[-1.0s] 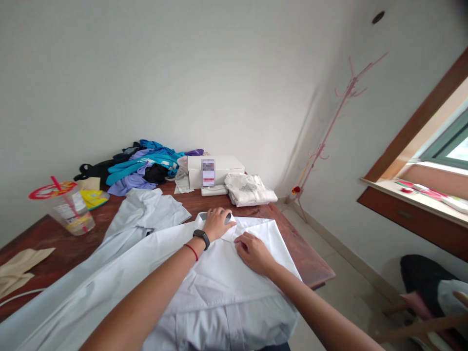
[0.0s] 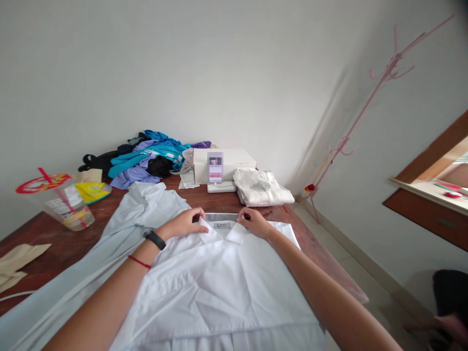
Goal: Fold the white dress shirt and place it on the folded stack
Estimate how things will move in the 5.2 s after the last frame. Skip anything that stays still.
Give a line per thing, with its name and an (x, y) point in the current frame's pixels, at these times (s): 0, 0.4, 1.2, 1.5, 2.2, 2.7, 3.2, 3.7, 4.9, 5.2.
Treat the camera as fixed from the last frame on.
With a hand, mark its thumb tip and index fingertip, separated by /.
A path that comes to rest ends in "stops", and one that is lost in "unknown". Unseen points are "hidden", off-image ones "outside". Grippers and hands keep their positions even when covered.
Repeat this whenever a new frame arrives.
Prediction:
white dress shirt: (218, 288) (219, 293) (219, 293) (221, 291) (215, 298) (219, 294) (219, 292) (220, 293) (200, 329) (194, 326)
left hand: (209, 231)/(204, 222) (208, 229)/(205, 220) (206, 228)/(206, 217) (233, 243)/(237, 226) (202, 239)/(217, 236) (211, 243)/(223, 238) (213, 248)/(224, 238) (204, 251)/(207, 231) outside outside/(4, 329)
right hand: (238, 220)/(239, 222) (239, 218)/(239, 215) (235, 221)/(234, 217) (238, 217)/(235, 216) (258, 235)/(252, 231) (297, 272)/(290, 266) (301, 275)/(297, 268) (301, 274)/(299, 262) (291, 289)/(288, 271) outside/(191, 340)

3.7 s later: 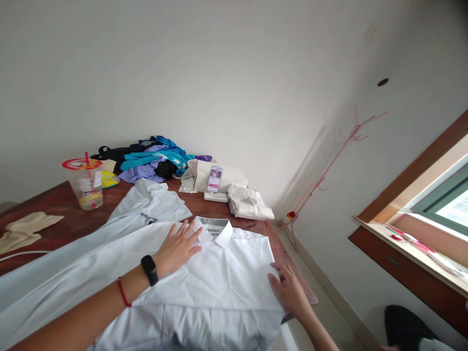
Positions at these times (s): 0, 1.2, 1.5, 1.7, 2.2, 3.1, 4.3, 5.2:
white dress shirt: (205, 281) (189, 298) (186, 293) (195, 283) (200, 279) (200, 282) (207, 291) (203, 289)
left hand: (197, 244)/(202, 227) (8, 333)/(22, 288) (16, 294)/(36, 268) (30, 283)/(37, 271) (121, 235)/(128, 222) unknown
right hand: (272, 273)/(271, 266) (262, 281)/(262, 268) (194, 314)/(186, 295) (149, 316)/(146, 284) (136, 317)/(139, 278) (148, 295)/(146, 299) (222, 309)/(233, 263) (268, 264)/(263, 252)

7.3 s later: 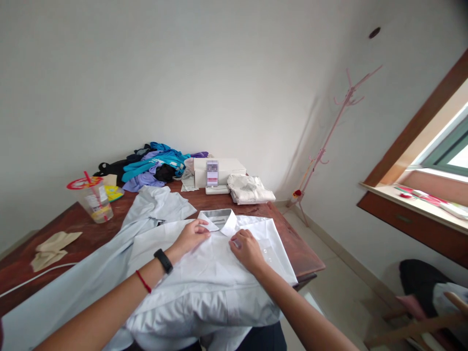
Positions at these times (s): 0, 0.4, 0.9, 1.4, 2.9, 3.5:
left hand: (209, 234)/(208, 226) (216, 234)/(224, 228) (227, 231)/(229, 231) (227, 231)/(230, 226) unknown
right hand: (233, 241)/(231, 242) (234, 238)/(233, 240) (234, 239)/(237, 238) (236, 241)/(242, 241) (269, 235)/(266, 231) (270, 242)/(278, 233)

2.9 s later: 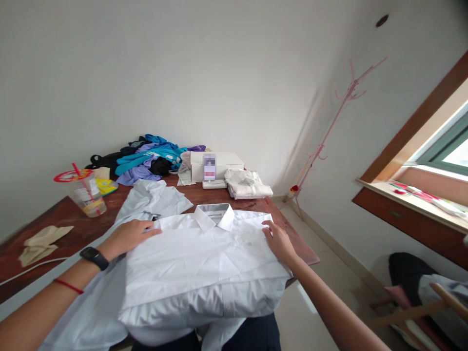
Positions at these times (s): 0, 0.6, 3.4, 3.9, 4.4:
white dress shirt: (208, 267) (208, 269) (200, 271) (197, 264) (193, 254)
right hand: (265, 229)/(262, 225) (266, 236)/(274, 228) (231, 341)/(231, 340) (245, 274)/(245, 261) (249, 242)/(244, 237)

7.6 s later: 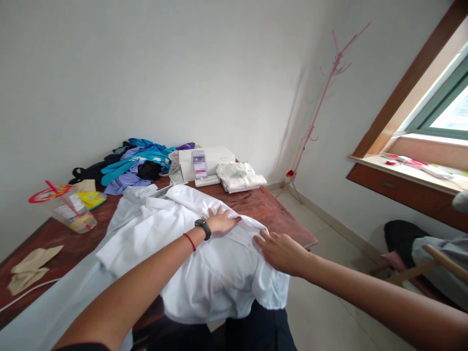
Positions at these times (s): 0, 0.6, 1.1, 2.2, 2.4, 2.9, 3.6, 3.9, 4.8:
white dress shirt: (201, 253) (204, 255) (204, 254) (198, 253) (198, 252) (196, 244) (193, 244) (194, 247) (198, 247)
left hand: (241, 219)/(234, 212) (235, 217)/(232, 214) (227, 214)/(228, 211) (206, 212)/(208, 200) (208, 199)/(205, 192) (194, 198)/(191, 190) (188, 194)/(190, 189) stops
right hand: (264, 251)/(257, 244) (290, 259)/(290, 261) (303, 260)/(292, 244) (241, 250)/(237, 228) (234, 253)/(228, 232) (243, 263)/(233, 240) (183, 206)/(188, 191) (198, 212)/(206, 199) (272, 266)/(266, 245)

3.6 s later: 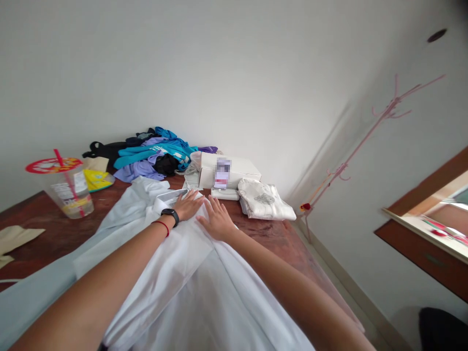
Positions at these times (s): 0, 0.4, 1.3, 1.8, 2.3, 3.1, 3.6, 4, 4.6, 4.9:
white dress shirt: (194, 271) (193, 274) (199, 279) (197, 278) (200, 281) (204, 320) (200, 308) (202, 303) (200, 315) (199, 318)
left hand: (202, 203)/(204, 198) (202, 203)/(204, 197) (202, 204)/(203, 197) (202, 204)/(203, 197) (200, 203)/(202, 196) outside outside outside outside outside
right hand: (196, 220)/(205, 202) (211, 232)/(222, 216) (299, 349)/(296, 315) outside/(318, 344) (326, 342)/outside outside outside outside outside outside

